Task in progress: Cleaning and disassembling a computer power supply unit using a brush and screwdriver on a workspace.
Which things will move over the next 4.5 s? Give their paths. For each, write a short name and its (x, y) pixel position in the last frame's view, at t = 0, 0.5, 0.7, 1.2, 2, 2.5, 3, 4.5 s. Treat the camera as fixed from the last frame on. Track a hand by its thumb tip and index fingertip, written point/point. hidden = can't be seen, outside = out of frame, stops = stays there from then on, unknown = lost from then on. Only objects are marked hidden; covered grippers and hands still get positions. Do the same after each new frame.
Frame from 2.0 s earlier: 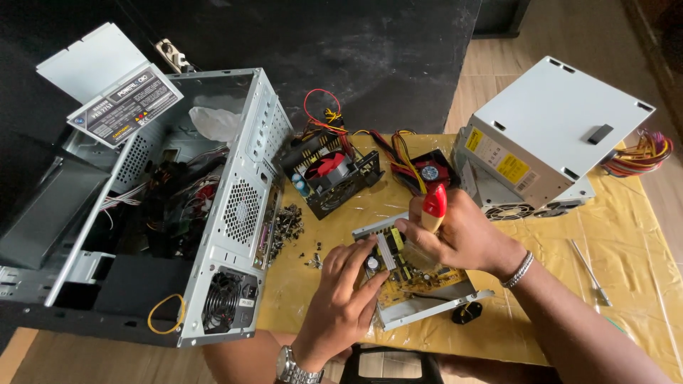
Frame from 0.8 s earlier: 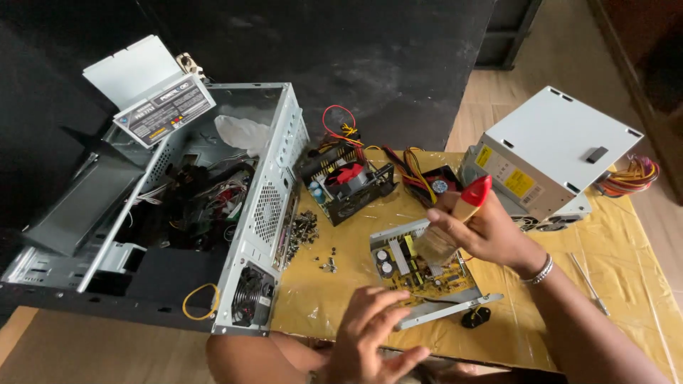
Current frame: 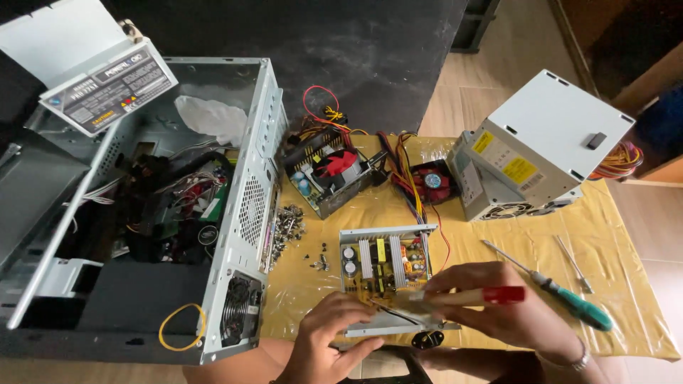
wooden paintbrush with red tip: (459, 299) (460, 267) (451, 274) (445, 246) (457, 245) (449, 268) (459, 282) (505, 268)
left hand: (384, 340)/(373, 318) (376, 338)/(373, 318) (372, 333)/(368, 323) (378, 339)/(369, 320) (379, 334)/(372, 319) (385, 330)/(373, 323) stops
right hand: (434, 311)/(426, 297) (437, 268)/(442, 260) (426, 274)/(428, 286) (420, 242)/(425, 246) (425, 246)/(430, 244) (423, 279)/(426, 279) (431, 296)/(426, 292) (475, 261)/(469, 264)

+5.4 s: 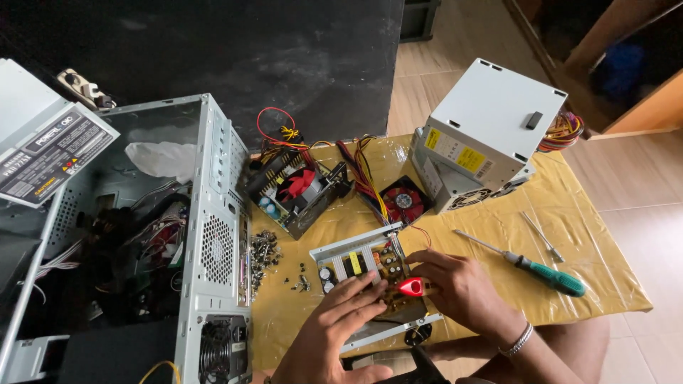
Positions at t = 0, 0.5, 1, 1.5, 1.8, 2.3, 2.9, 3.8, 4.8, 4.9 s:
wooden paintbrush with red tip: (418, 288) (415, 290) (420, 294) (414, 296) (443, 255) (547, 262) (447, 243) (423, 220) (415, 252) (415, 253)
open power supply with yellow circuit board: (370, 288) (369, 287) (370, 288) (370, 287) (371, 284) (374, 285) (378, 281) (373, 259) (373, 267) (373, 267)
left hand: (391, 369)/(388, 301) (392, 353)/(387, 315) (389, 344)/(381, 328) (389, 344)/(381, 323) (389, 342)/(373, 335) (380, 360)/(385, 317) (384, 242)/(380, 214) (409, 205)/(403, 209) (404, 211)/(402, 213) (404, 211)/(403, 212)
right hand: (422, 277)/(412, 281) (428, 275)/(408, 269) (430, 281)/(418, 289) (435, 274)/(411, 279) (433, 242)/(427, 239) (510, 242)/(494, 221) (414, 256)/(434, 252) (391, 237)/(413, 238) (413, 248)/(397, 260) (414, 248)/(426, 252)

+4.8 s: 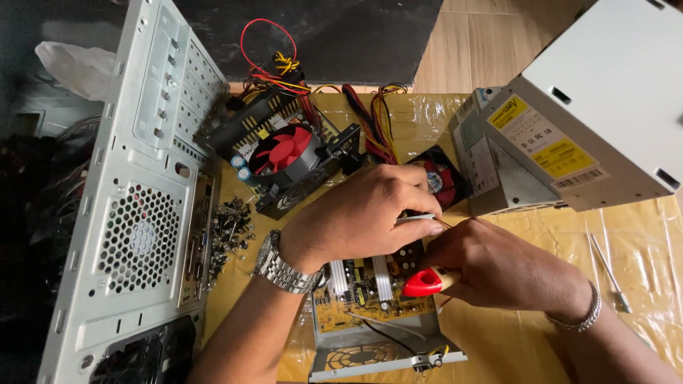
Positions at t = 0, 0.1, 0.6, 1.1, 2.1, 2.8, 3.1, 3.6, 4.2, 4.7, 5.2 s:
wooden paintbrush with red tip: (438, 281) (437, 282) (437, 283) (434, 285) (430, 286) (422, 289) (421, 280) (423, 276) (421, 280) (433, 331) (426, 333)
open power supply with yellow circuit board: (376, 299) (375, 299) (375, 300) (376, 299) (375, 300) (374, 299) (373, 299) (372, 299) (372, 298) (362, 297) (362, 298)
left hand: (438, 226)/(433, 226) (437, 226)/(434, 224) (436, 226)/(429, 228) (440, 228)/(434, 226) (439, 227)/(433, 227) (436, 228)/(425, 230) (431, 223)/(421, 232) (430, 223)/(412, 235) (432, 223)/(419, 234) (436, 232)/(413, 233) (436, 231)/(413, 232)
right hand: (436, 273)/(409, 287) (437, 273)/(453, 285) (437, 275)/(441, 291) (443, 282)/(446, 288) (423, 286)/(428, 294) (407, 296)/(422, 291) (391, 294)/(432, 281) (395, 298)/(431, 281) (394, 308)/(415, 288) (444, 310)/(380, 319) (401, 342)/(372, 324)

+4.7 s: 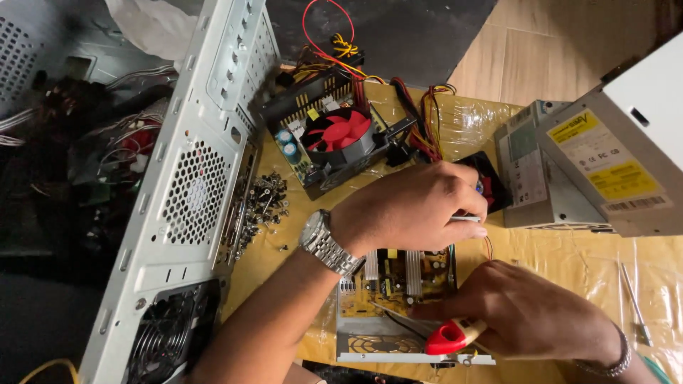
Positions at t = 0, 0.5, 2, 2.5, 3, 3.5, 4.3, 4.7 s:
wooden paintbrush with red tip: (461, 333) (456, 333) (486, 315) (478, 317) (484, 316) (485, 319) (475, 320) (550, 272)
left hand: (484, 235)/(457, 233) (483, 235)/(457, 232) (483, 234)/(457, 233) (483, 232)/(455, 234) (484, 232)/(447, 234) (483, 234)/(452, 234) (484, 233)/(456, 233) (488, 227)/(472, 234)
right hand: (473, 314)/(408, 313) (429, 338)/(400, 316) (508, 301)/(426, 297) (498, 305)/(419, 303) (504, 300)/(425, 297) (503, 306)/(421, 302) (503, 317)/(415, 303) (503, 278)/(463, 261)

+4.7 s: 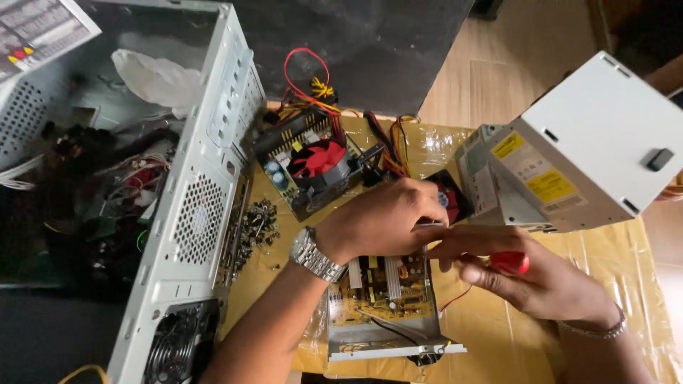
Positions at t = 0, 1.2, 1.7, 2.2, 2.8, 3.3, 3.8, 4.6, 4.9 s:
wooden paintbrush with red tip: (496, 262) (459, 275) (444, 286) (443, 284) (444, 296) (443, 276) (446, 287) (390, 315) (387, 321)
open power supply with yellow circuit board: (384, 292) (391, 309) (387, 301) (381, 309) (380, 304) (377, 305) (379, 304) (372, 308) (374, 302)
left hand: (449, 232)/(438, 239) (392, 375)/(369, 293) (376, 362)/(371, 329) (376, 374)/(368, 318) (374, 374)/(364, 351) (369, 370)/(351, 289) (373, 373)/(362, 352) (372, 378)/(352, 364) (371, 374)/(359, 359)
right hand: (460, 270)/(430, 261) (434, 283)/(441, 274) (424, 291)/(427, 281) (420, 285)/(421, 276) (422, 297)/(422, 292) (426, 281)/(430, 274) (417, 291)/(424, 284) (358, 315)/(371, 310) (354, 332)/(372, 337)

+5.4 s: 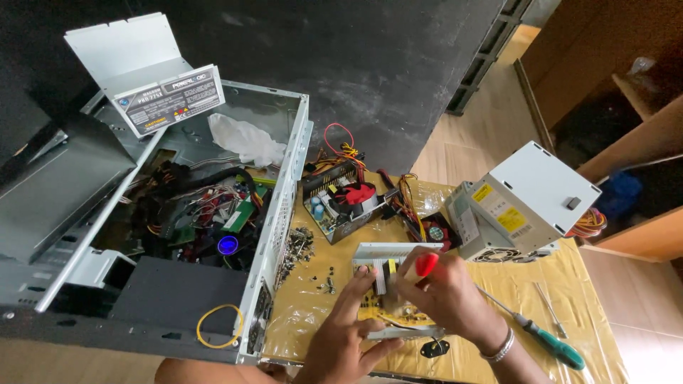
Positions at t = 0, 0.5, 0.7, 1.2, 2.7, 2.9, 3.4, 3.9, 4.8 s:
wooden paintbrush with red tip: (411, 277) (406, 293) (402, 295) (431, 287) (428, 296) (423, 310) (511, 310) (481, 377) (467, 353)
open power supply with yellow circuit board: (397, 290) (398, 290) (399, 290) (398, 290) (404, 291) (400, 289) (411, 292) (441, 294) (438, 295)
left hand: (399, 343)/(383, 341) (399, 344)/(383, 293) (400, 342)/(379, 337) (400, 346)/(377, 336) (349, 315)/(372, 275) (345, 315)/(369, 275) (395, 343)/(396, 322) (442, 326)/(445, 337) (429, 321)/(434, 326)
right hand: (393, 277)/(402, 283) (389, 303)/(385, 294) (379, 309)/(378, 301) (413, 293)/(410, 287) (407, 309)/(394, 300) (407, 321)/(395, 318) (502, 314)/(480, 284) (467, 383)/(482, 361) outside/(465, 355)

